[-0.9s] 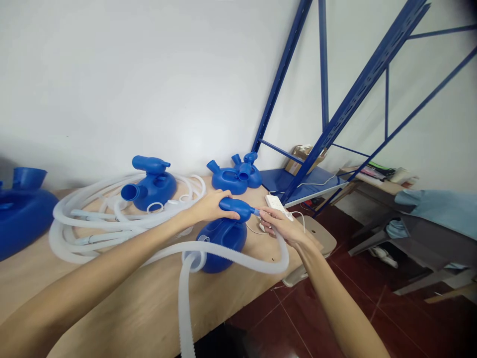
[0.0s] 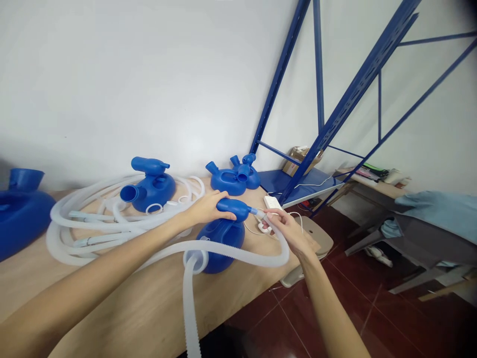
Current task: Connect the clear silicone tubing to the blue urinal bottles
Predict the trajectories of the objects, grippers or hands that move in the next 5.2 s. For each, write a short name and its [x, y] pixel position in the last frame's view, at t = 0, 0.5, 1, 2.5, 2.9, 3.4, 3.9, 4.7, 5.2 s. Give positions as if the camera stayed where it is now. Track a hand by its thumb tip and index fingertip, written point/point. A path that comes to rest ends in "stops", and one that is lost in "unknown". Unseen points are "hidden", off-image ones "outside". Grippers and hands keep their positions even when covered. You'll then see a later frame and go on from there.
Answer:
blue urinal bottle: [220, 243] [219, 243] [219, 243] [219, 242] [219, 242] [212, 238] [205, 246] [213, 265] [214, 265]
blue funnel receiver with handle: [233, 208] [234, 208] [234, 209] [235, 205] [235, 205] [223, 199] [209, 204] [217, 216] [217, 216]
clear corrugated tubing with cap: [231, 252] [232, 252] [231, 256] [210, 223] [233, 259] [280, 331] [289, 279] [304, 295] [299, 288]
left hand: [236, 217]/[230, 201] [237, 218]/[231, 202] [237, 217]/[231, 201] [187, 202]/[189, 191] unknown
right hand: [264, 211]/[261, 212] [255, 215]/[254, 208] [254, 220]/[250, 217] [267, 206]/[258, 206] [247, 244]/[262, 214] [222, 203]/[241, 187] [210, 206]/[224, 187] [211, 225]/[224, 206] [211, 225]/[224, 206]

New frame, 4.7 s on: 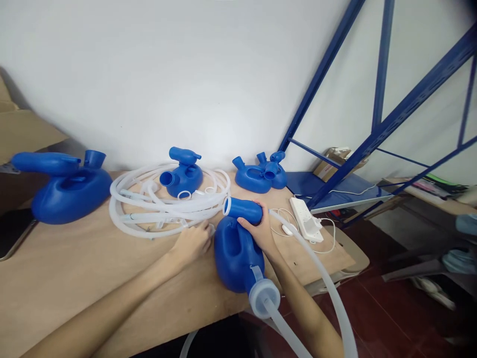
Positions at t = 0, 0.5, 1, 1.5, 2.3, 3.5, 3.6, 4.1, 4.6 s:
blue urinal bottle: [238, 256] [238, 256] [233, 260] [234, 269] [230, 269] stops
blue funnel receiver with handle: [244, 210] [244, 210] [237, 213] [239, 218] [231, 217] stops
clear corrugated tubing with cap: [339, 308] [333, 300] [335, 301] [331, 292] [335, 281] [349, 326] [338, 329] [356, 333] [339, 322]
left hand: [205, 235]/[208, 233] [215, 213]/[214, 210] [218, 192]/[226, 201] [221, 255]/[234, 241] [222, 192]/[231, 204] [213, 203]/[216, 211] [215, 210]/[215, 205] [213, 206]/[216, 206] [211, 237]/[213, 242]
right hand: [238, 217]/[252, 201] [239, 217]/[252, 201] [230, 222]/[240, 203] [228, 231]/[236, 207] [226, 227]/[234, 205] [226, 228]/[234, 204] [226, 228]/[234, 205] [225, 227]/[233, 205] [227, 227]/[238, 203]

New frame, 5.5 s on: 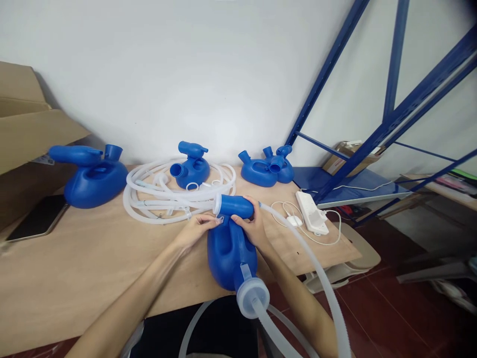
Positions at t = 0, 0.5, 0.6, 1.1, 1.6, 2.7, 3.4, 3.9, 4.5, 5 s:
blue urinal bottle: [231, 256] [230, 257] [231, 257] [231, 257] [231, 258] [229, 256] [222, 256] [222, 261] [229, 268] [267, 223]
blue funnel receiver with handle: [236, 207] [235, 207] [235, 208] [238, 207] [236, 207] [234, 208] [235, 208] [221, 211] [229, 220] [269, 188]
clear corrugated tubing with cap: [332, 298] [336, 296] [335, 293] [325, 289] [326, 289] [327, 295] [306, 277] [321, 277] [324, 276] [358, 261]
small translucent lid with strap: [218, 204] [217, 205] [217, 205] [219, 203] [217, 204] [215, 202] [215, 201] [202, 213] [207, 222] hidden
left hand: [221, 220]/[221, 224] [228, 225]/[222, 225] [228, 225]/[222, 226] [223, 222]/[224, 224] [221, 225]/[223, 222] [219, 222]/[224, 222] [209, 221]/[204, 196] [214, 221]/[209, 203] [229, 252]/[199, 210] [189, 269]/[193, 249]
right hand: [231, 215]/[242, 194] [231, 214]/[240, 195] [230, 215]/[239, 196] [232, 215]/[244, 195] [231, 215]/[243, 195] [228, 216]/[241, 200] [228, 216]/[240, 200] [239, 289]/[235, 248] [225, 298]/[239, 256] unknown

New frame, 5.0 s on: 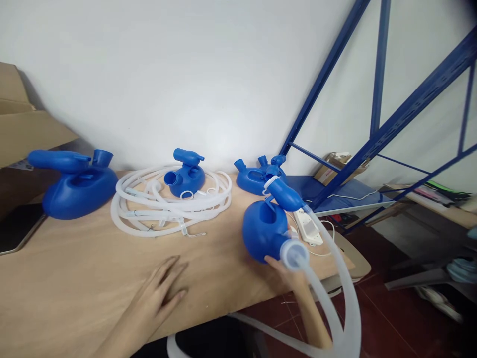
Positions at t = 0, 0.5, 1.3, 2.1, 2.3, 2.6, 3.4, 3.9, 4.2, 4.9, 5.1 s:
blue urinal bottle: [263, 237] [295, 197] [333, 170] [257, 171] [252, 178] [250, 178] [244, 175] stops
blue funnel receiver with handle: [266, 200] [318, 160] [358, 135] [225, 169] stops
clear corrugated tubing with cap: [354, 279] [386, 262] [467, 208] [320, 223] [304, 218] [303, 216] [298, 207] stops
blue urinal bottle: [251, 180] [251, 180] [256, 181] [184, 109] [180, 130] [176, 157] [158, 269] [191, 254] [196, 256] [216, 251] [218, 250]
blue funnel receiver with handle: [272, 171] [272, 171] [273, 173] [184, 88] [184, 109] [185, 136] [186, 252] [221, 236] [233, 237] [254, 237] [255, 235]
white plastic ring: [187, 194] [187, 194] [187, 194] [187, 194] [187, 194] [187, 194] [187, 194] [187, 194] [187, 194] [189, 189] [175, 226]
left hand: [181, 287]/[187, 264] [180, 293]/[186, 271] [260, 174]/[260, 168] [188, 76]/[177, 75] unknown

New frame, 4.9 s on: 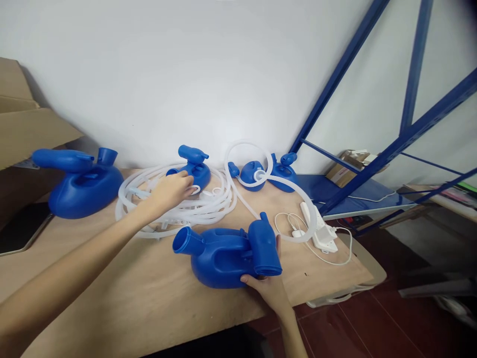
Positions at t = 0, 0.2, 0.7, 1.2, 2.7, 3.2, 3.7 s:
white plastic ring: [194, 189] [180, 230] [176, 226] [180, 235] hidden hidden [176, 256]
left hand: [195, 189]/[187, 191] [182, 215]/[168, 227] [177, 226]/[187, 226] [182, 248]/[185, 224] [183, 276]/[187, 272] [205, 287]/[206, 276] [190, 246]/[195, 247]
right hand: [241, 271]/[252, 242] [242, 270]/[246, 250] [239, 265]/[243, 247] [240, 266]/[244, 255] unknown

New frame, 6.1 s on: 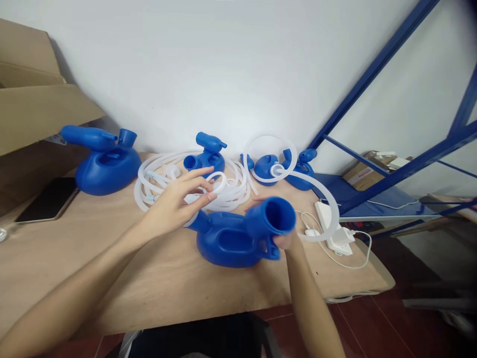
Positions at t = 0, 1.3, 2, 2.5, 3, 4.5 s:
blue funnel receiver with handle: [268, 219] [221, 187] [227, 194] [240, 206] [228, 198] [237, 217]
white plastic ring: hidden [193, 204] [193, 204] hidden hidden [190, 220]
white plastic ring: [216, 183] [188, 174] [198, 180] [197, 188] [196, 195] [234, 191]
left hand: [216, 196]/[212, 201] [193, 189]/[196, 154] [202, 198]/[205, 161] unknown

